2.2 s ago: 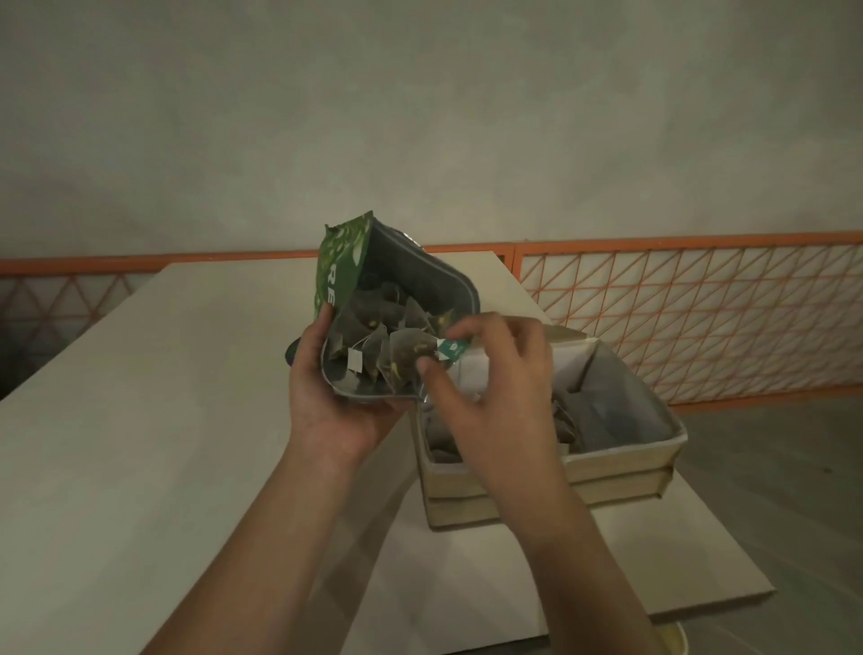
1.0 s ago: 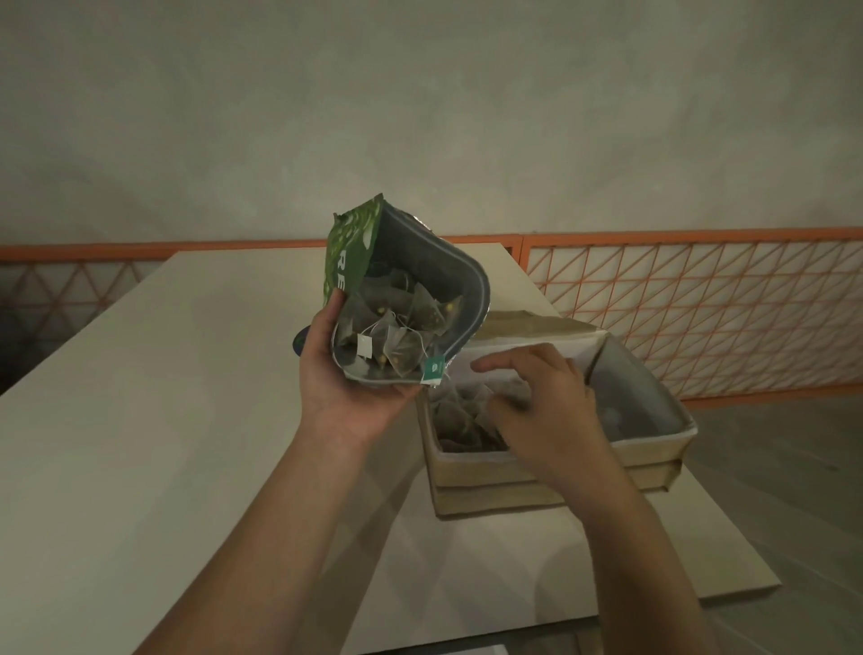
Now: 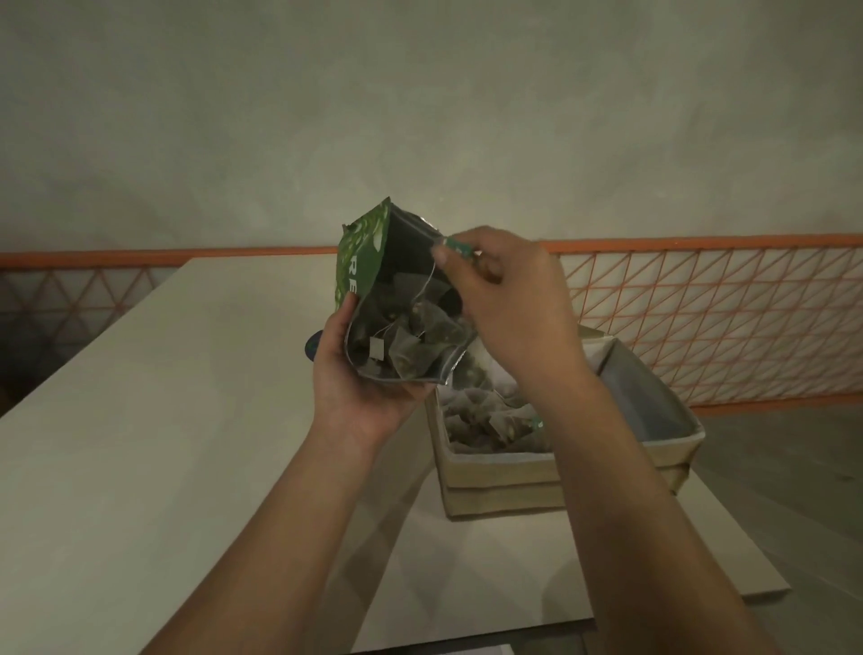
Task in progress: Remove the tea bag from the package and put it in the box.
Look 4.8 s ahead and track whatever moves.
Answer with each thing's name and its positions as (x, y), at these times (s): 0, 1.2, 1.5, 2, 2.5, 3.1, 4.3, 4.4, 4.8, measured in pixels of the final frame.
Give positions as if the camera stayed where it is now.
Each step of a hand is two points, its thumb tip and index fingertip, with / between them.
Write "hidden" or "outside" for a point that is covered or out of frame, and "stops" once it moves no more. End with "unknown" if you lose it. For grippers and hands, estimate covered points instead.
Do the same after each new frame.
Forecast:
pyramid tea bag: (430, 323) (509, 419) (506, 421) hidden hidden hidden hidden hidden hidden
pyramid tea bag: (411, 355) (417, 354) (418, 356) (416, 356) (518, 284) hidden hidden hidden hidden
pyramid tea bag: hidden (436, 324) (435, 326) (427, 323) (426, 339) (428, 337) (507, 379) (507, 382) hidden
right hand: (444, 239)/(440, 246) (515, 411)/(512, 396) (515, 387)/(530, 385) (390, 354)/(426, 355) (544, 278)/(533, 286) (504, 340)/(503, 344) (492, 372)/(491, 360) (479, 362)/(484, 344) (474, 330)/(471, 315)

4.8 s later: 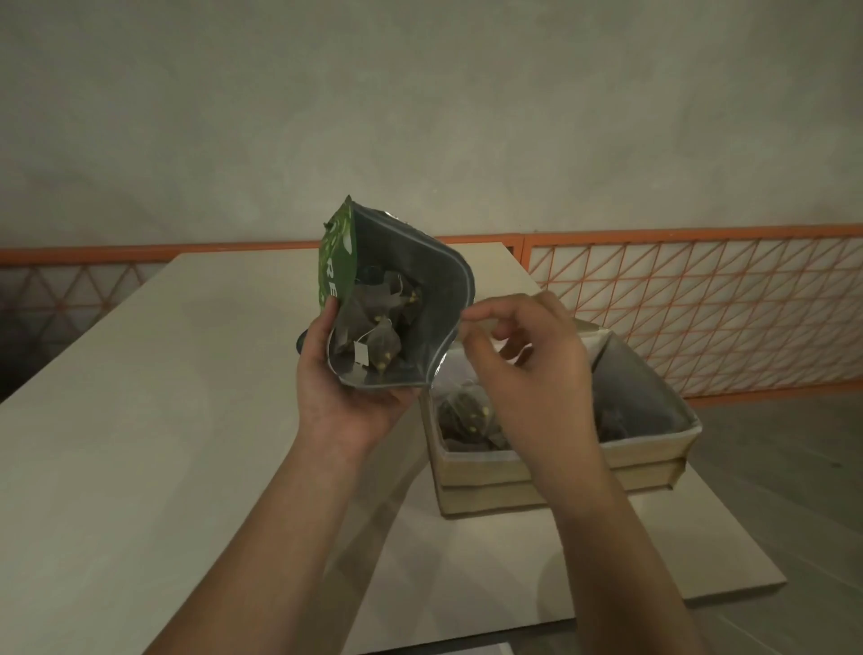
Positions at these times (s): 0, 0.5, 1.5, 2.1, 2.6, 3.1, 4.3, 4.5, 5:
pyramid tea bag: (382, 346) (373, 367) (515, 387) (480, 424) hidden hidden hidden hidden hidden
pyramid tea bag: (353, 321) (357, 325) (364, 333) (359, 334) (354, 350) (375, 371) (517, 386) hidden hidden
pyramid tea bag: hidden hidden (394, 317) (389, 319) hidden hidden (385, 332) stops
right hand: (467, 326)/(463, 311) (384, 368)/(397, 362) (515, 362)/(505, 348) (471, 355)/(461, 361) (350, 330)/(348, 301) (373, 374)/(374, 349) (513, 364)/(505, 361) (501, 365)/(497, 345) (434, 326)/(436, 313)

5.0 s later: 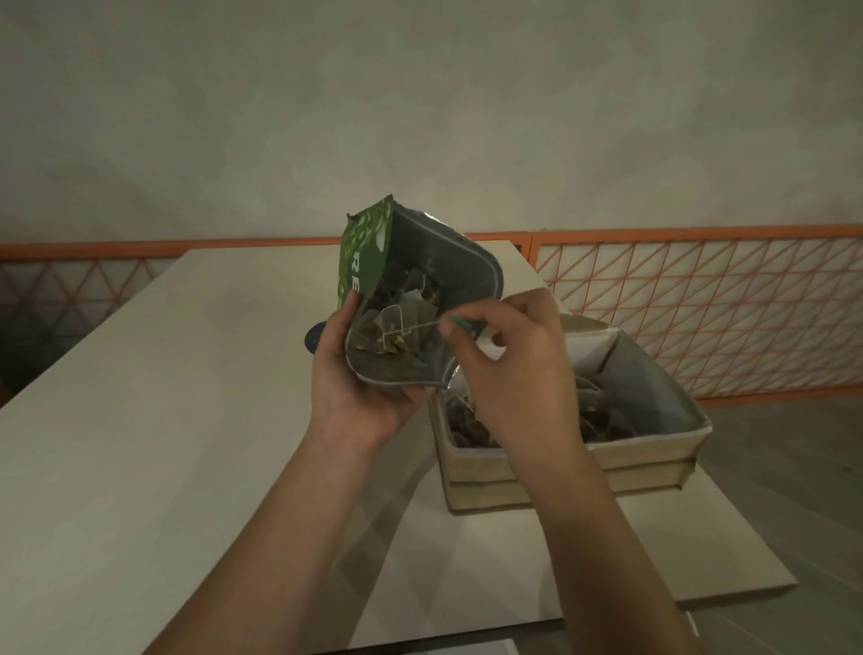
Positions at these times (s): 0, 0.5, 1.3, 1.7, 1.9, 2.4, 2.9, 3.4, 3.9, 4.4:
pyramid tea bag: (396, 332) (447, 328) (476, 401) (474, 408) (474, 408) (483, 417) (486, 421) (485, 420) (470, 419) (470, 419)
pyramid tea bag: hidden (394, 343) (417, 356) stops
right hand: (444, 322)/(446, 309) (540, 262)/(554, 266) (513, 373)/(491, 349) (481, 383)/(471, 375) (480, 387)/(473, 374) (494, 372)/(509, 404) (498, 364)/(499, 415) (499, 352)/(482, 387) (474, 388)/(486, 383) (467, 363)/(484, 376)

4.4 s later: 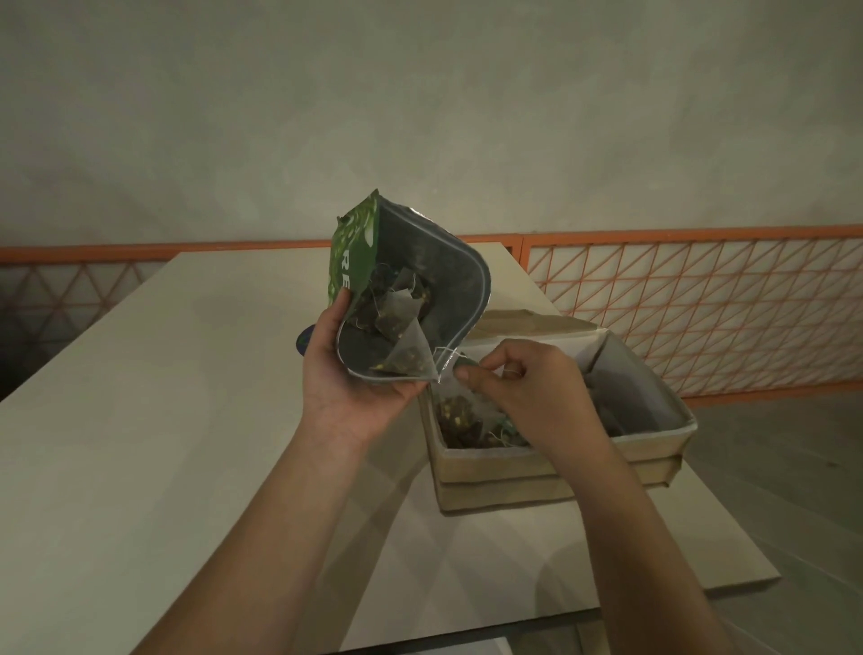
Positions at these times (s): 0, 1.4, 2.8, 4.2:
green foil tea pouch: (405, 288) (401, 288) (391, 308) (388, 310)
pyramid tea bag: (409, 355) (572, 367) hidden hidden
pyramid tea bag: (396, 312) (398, 315) (391, 331) (371, 367)
left hand: (358, 293)/(405, 286) (357, 291)/(408, 277) (345, 290)/(408, 292) (339, 304)/(395, 296)
right hand: (457, 364)/(474, 377) (571, 295)/(558, 296) (429, 265)/(419, 256) (411, 327)/(434, 296)

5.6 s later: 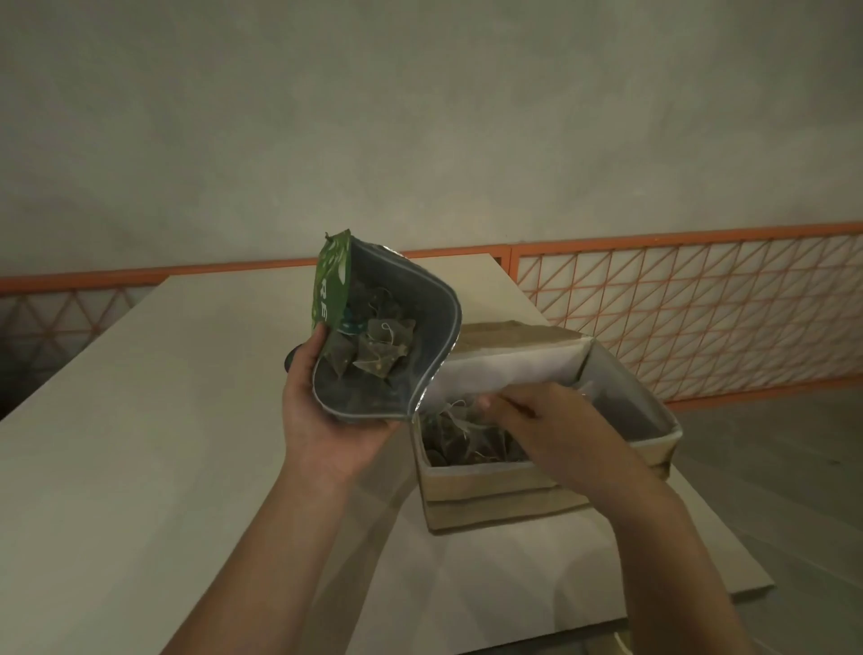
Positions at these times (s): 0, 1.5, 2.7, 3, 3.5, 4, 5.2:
green foil tea pouch: (382, 328) (375, 323) (375, 319) (367, 322) (363, 329) (348, 340) (335, 326)
pyramid tea bag: (380, 354) (465, 369) hidden hidden hidden hidden hidden
pyramid tea bag: hidden (378, 342) (368, 369) (455, 310) (475, 398) hidden hidden
left hand: (332, 327)/(386, 312) (322, 324)/(375, 309) (318, 325)/(369, 320) (314, 321)/(370, 307) (311, 332)/(365, 322) (308, 336)/(366, 329) (303, 307)/(357, 296)
right hand: (479, 397)/(478, 425) (466, 353)/(469, 342) (370, 372)/(364, 356) (436, 326)/(427, 283) (461, 357)/(459, 352) (331, 260)/(319, 200) (342, 264)/(327, 216)

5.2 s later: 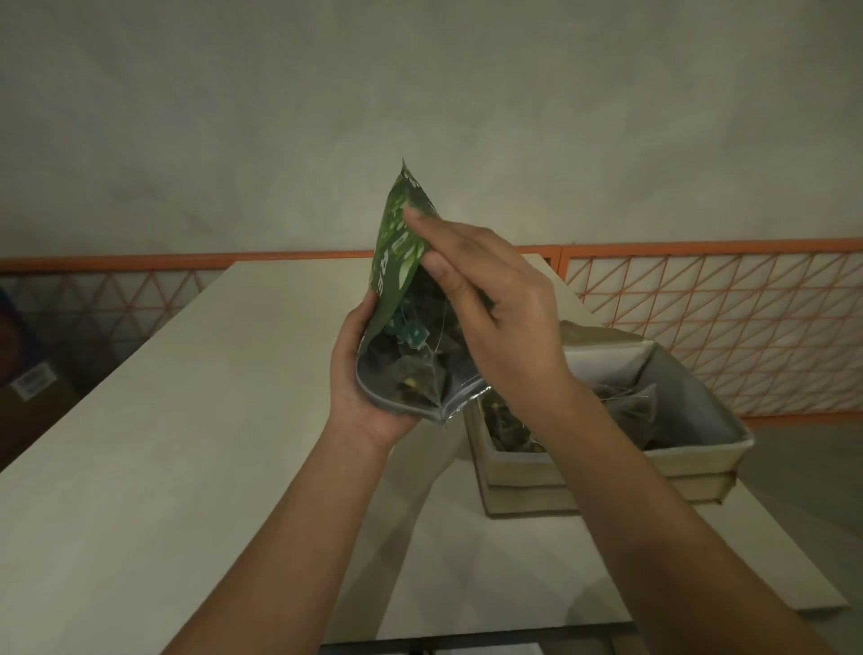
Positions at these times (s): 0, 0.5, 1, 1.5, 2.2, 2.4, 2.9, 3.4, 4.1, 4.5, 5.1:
green foil tea pouch: (418, 311) (443, 325) (451, 320) (456, 319) (457, 315) (457, 314) (457, 318) (447, 315) (447, 316) (450, 316) (456, 318)
pyramid tea bag: (410, 380) (433, 381) (553, 308) (599, 358) hidden hidden hidden hidden hidden hidden hidden
pyramid tea bag: hidden hidden (461, 323) (461, 365) (601, 413) (639, 424) hidden hidden hidden hidden hidden
pyramid tea bag: hidden hidden hidden hidden (447, 355) (449, 355) (449, 357) (440, 364) (467, 327) (609, 287) (561, 421)
left hand: (385, 292)/(433, 285) (393, 318)/(449, 316) (406, 307)/(456, 303) (409, 307)/(459, 298) (411, 307)/(459, 295) (410, 308)/(457, 297) (409, 309)/(456, 297) (406, 313)/(453, 306) (400, 310)/(450, 304) (399, 308)/(451, 301) (406, 310)/(455, 301)
right hand: (438, 253)/(427, 207) (425, 389)/(454, 354) (574, 302)/(573, 298) (616, 341)/(579, 320) (619, 301)/(604, 295) (649, 311)/(629, 314) (557, 424)/(548, 418) (449, 328)/(442, 317) (447, 316)/(452, 313) (595, 284)/(613, 260) (557, 379)/(561, 366)

